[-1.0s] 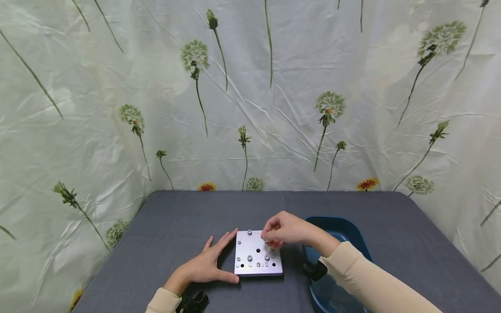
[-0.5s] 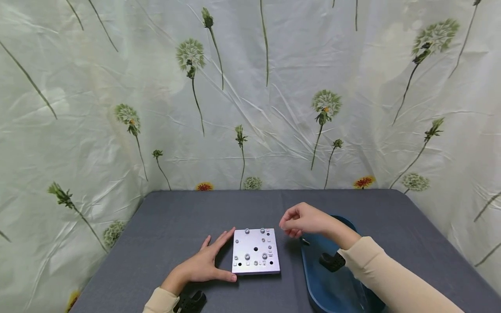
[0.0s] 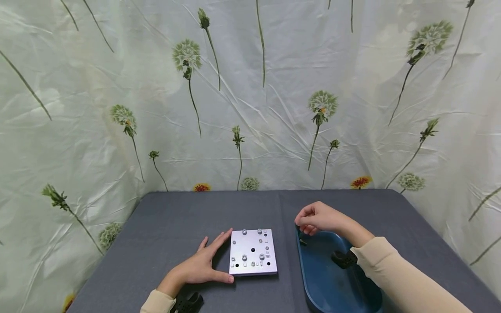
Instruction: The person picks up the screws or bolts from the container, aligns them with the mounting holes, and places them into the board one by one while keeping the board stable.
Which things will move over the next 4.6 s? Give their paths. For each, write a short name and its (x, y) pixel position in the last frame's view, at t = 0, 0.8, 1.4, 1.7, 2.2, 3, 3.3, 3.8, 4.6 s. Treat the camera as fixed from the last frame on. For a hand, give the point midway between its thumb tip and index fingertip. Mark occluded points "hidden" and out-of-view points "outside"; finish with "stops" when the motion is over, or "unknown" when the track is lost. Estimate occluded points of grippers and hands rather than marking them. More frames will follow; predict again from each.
small silver screw: (302, 243) hidden hidden hidden hidden hidden hidden hidden (298, 227)
right hand: (294, 226) (301, 243) (301, 243) (301, 243) (302, 244) (303, 242) (302, 237) (301, 232) (295, 226)

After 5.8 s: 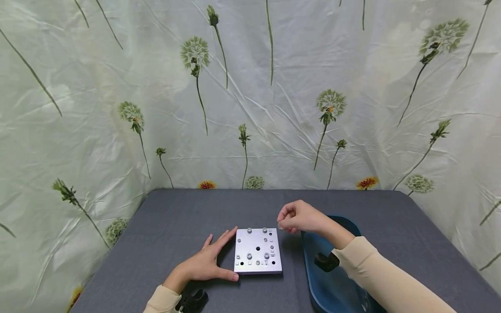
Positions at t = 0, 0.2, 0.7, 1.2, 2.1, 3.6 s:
small silver screw: (280, 229) (277, 230) (271, 232) (268, 236) (259, 245) hidden
right hand: (277, 227) (274, 228) (270, 232) (266, 235) (257, 246) unknown

